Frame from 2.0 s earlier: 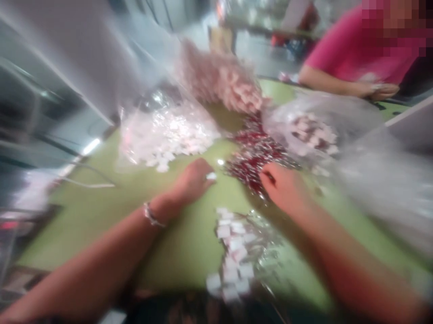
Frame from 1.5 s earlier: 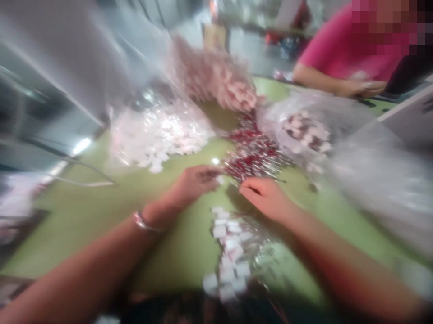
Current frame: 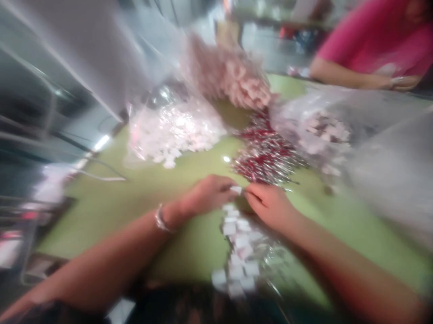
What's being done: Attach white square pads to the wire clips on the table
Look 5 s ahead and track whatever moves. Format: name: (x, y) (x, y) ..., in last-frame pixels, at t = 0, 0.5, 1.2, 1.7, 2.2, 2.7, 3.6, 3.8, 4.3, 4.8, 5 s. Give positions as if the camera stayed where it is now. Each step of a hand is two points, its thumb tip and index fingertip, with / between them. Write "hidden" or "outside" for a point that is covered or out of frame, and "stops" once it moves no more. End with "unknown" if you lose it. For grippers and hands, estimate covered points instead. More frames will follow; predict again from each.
white square pad: (236, 190) (237, 190) (232, 202) (232, 202) (232, 202) (232, 202) (232, 202) (232, 202) hidden hidden hidden
white square pad: hidden hidden hidden hidden (207, 161) (229, 176) (231, 177) (233, 180) (240, 191) stops
white square pad: hidden hidden (204, 178) (204, 178) (204, 178) (204, 178) (204, 178) (204, 178) (204, 178) (205, 178) (214, 175)
red and silver wire clip: hidden hidden hidden hidden hidden (268, 171) (249, 188) (247, 188) (247, 194) hidden hidden
left hand: (236, 193)/(238, 194) (207, 159)/(200, 154) (197, 151)/(199, 154) (211, 163)/(214, 162) (209, 163)/(212, 158) (231, 174)/(229, 170) (235, 176)/(234, 171) (235, 181)/(235, 175) (241, 190)/(240, 191) (204, 179)/(204, 177) (215, 176)/(214, 176)
right hand: (247, 193)/(248, 202) (243, 198)/(246, 207) (278, 171)/(276, 172) (274, 170)/(272, 173) (274, 169)/(273, 174) (270, 173)/(267, 175) (252, 190)/(255, 202) (252, 192)/(254, 202) (248, 195)/(251, 204) (267, 176)/(263, 181) (277, 171)/(276, 174)

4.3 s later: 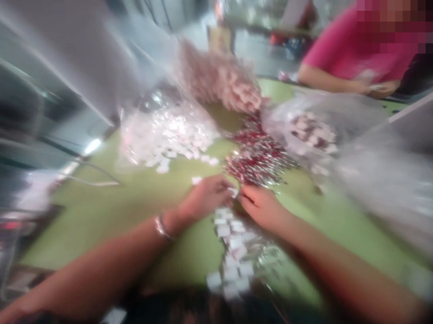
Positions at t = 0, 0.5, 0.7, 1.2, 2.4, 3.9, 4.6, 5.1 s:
white square pad: (197, 181) (200, 180) (208, 177) (224, 179) (233, 192) (232, 193) (232, 193) hidden
white square pad: (214, 161) (214, 161) (214, 161) (214, 161) (214, 161) (217, 171) (230, 185) (236, 192)
red and silver wire clip: hidden hidden hidden (249, 182) (240, 193) hidden hidden hidden
red and silver wire clip: hidden hidden hidden hidden hidden (260, 169) (244, 186) (242, 193)
left hand: (234, 192)/(234, 192) (198, 181)/(198, 180) (209, 179)/(208, 178) (226, 180)/(228, 172) (235, 191)/(230, 192) (216, 172)/(220, 170) (229, 183)/(231, 182) (234, 188)/(236, 186)
right hand: (241, 196)/(244, 205) (259, 177)/(256, 182) (269, 172)/(268, 175) (254, 183)/(251, 187) (243, 195)/(244, 203) (260, 172)/(256, 173) (248, 190)/(246, 195) (243, 193)/(244, 201)

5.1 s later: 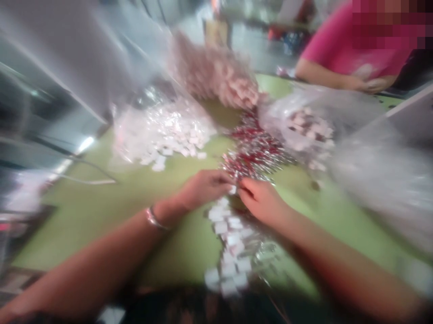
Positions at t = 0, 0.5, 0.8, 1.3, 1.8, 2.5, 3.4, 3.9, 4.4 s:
white square pad: (233, 189) (225, 213) (226, 210) (226, 210) (226, 210) (226, 210) (226, 210) hidden hidden
white square pad: hidden hidden (208, 165) (217, 171) (221, 174) (221, 175) (223, 187) (216, 203) (216, 203)
red and silver wire clip: hidden hidden hidden (246, 175) (235, 186) (236, 185) (231, 192) hidden hidden
left hand: (231, 185)/(233, 183) (204, 166)/(209, 166) (206, 167)/(212, 163) (218, 170)/(218, 164) (223, 172)/(224, 170) (222, 173)/(226, 168) (213, 166)/(215, 164) (205, 164)/(209, 162) (208, 167)/(210, 162)
right hand: (240, 190)/(242, 198) (237, 212)/(241, 221) (260, 163)/(257, 164) (249, 174)/(247, 177) (239, 189)/(239, 199) (241, 187)/(242, 195) (233, 197)/(234, 202) (254, 166)/(257, 171) (264, 164)/(261, 169)

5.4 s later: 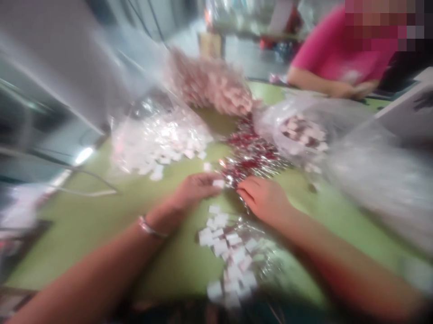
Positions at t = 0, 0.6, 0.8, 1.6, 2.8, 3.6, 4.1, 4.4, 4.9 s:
white square pad: (219, 184) (224, 192) (225, 198) (214, 209) (214, 209) hidden hidden hidden hidden
white square pad: (207, 167) (207, 167) (207, 167) (204, 170) (218, 182) (212, 211) stops
red and silver wire clip: (235, 187) (232, 192) (233, 200) hidden hidden hidden hidden hidden hidden
red and silver wire clip: hidden hidden hidden (247, 168) (234, 189) (221, 212) hidden hidden hidden
red and silver wire clip: hidden hidden hidden hidden hidden hidden hidden (252, 173) (236, 188)
left hand: (222, 190)/(224, 180) (227, 197)/(227, 190) (228, 204)/(229, 197) (203, 174)/(206, 166) (219, 182)/(220, 179) (206, 171)/(207, 158) (200, 167)/(205, 161) (211, 182)/(214, 180) (215, 180)/(217, 176)
right hand: (241, 188)/(239, 191) (244, 194)/(240, 200) (243, 199)/(239, 204) (251, 169)/(247, 169) (237, 191)/(238, 199) (226, 206)/(229, 216) (254, 173)/(255, 176) (255, 174)/(253, 176) (239, 191)/(240, 200)

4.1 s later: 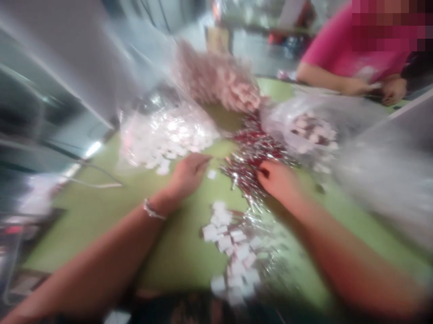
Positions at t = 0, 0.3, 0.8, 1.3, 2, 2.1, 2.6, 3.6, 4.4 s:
white square pad: (212, 174) (214, 179) (218, 179) (224, 182) (226, 194) (227, 195) (225, 206) hidden hidden
white square pad: hidden hidden hidden hidden hidden hidden (176, 167) (231, 185) (224, 177)
red and silver wire clip: hidden (259, 171) (242, 185) (240, 187) (235, 196) (236, 198) hidden hidden hidden
red and silver wire clip: hidden hidden hidden hidden hidden hidden hidden (254, 174) (240, 185)
left hand: (206, 163)/(211, 157) (217, 178)/(219, 177) (222, 176)/(223, 172) (227, 179)/(227, 175) (223, 181)/(217, 179) (196, 165)/(185, 167) (179, 171)/(176, 171) (232, 191)/(238, 179) (228, 179)/(227, 175)
right hand: (260, 171)/(261, 174) (262, 172)/(259, 174) (245, 188)/(246, 197) (245, 190)/(246, 199) (239, 196)/(241, 204) (238, 199)/(239, 206) (243, 178)/(244, 181) (258, 174)/(255, 178) (244, 187)/(244, 194)

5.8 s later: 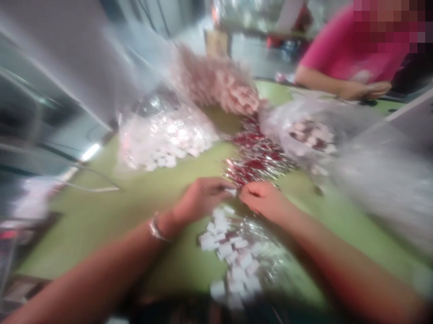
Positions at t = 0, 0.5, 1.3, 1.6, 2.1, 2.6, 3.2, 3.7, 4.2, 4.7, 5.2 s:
white square pad: (231, 192) (228, 195) (218, 213) (218, 213) hidden hidden hidden hidden hidden hidden hidden
white square pad: hidden hidden (209, 175) (213, 176) (219, 181) (225, 184) (232, 189) (229, 190) (231, 188) (229, 194) (224, 197)
red and silver wire clip: hidden hidden hidden (248, 183) (238, 189) (235, 192) (240, 193) (238, 194) (239, 192) (238, 196) (232, 201)
left hand: (233, 196)/(236, 190) (211, 173)/(215, 168) (211, 176)/(213, 175) (216, 178)/(217, 175) (223, 177)/(221, 171) (228, 182)/(228, 180) (233, 191)/(229, 188) (231, 192)/(228, 189) (232, 192)/(228, 188) (232, 194)/(229, 192) (208, 166)/(212, 158)
right hand: (241, 196)/(249, 207) (238, 203)/(241, 214) (256, 174)/(255, 178) (251, 186)/(247, 187) (243, 190)/(239, 195) (240, 195)/(241, 207) (240, 197)/(245, 206) (240, 197)/(243, 207) (240, 195)/(244, 204) (240, 197)/(243, 207) (233, 202)/(234, 212)

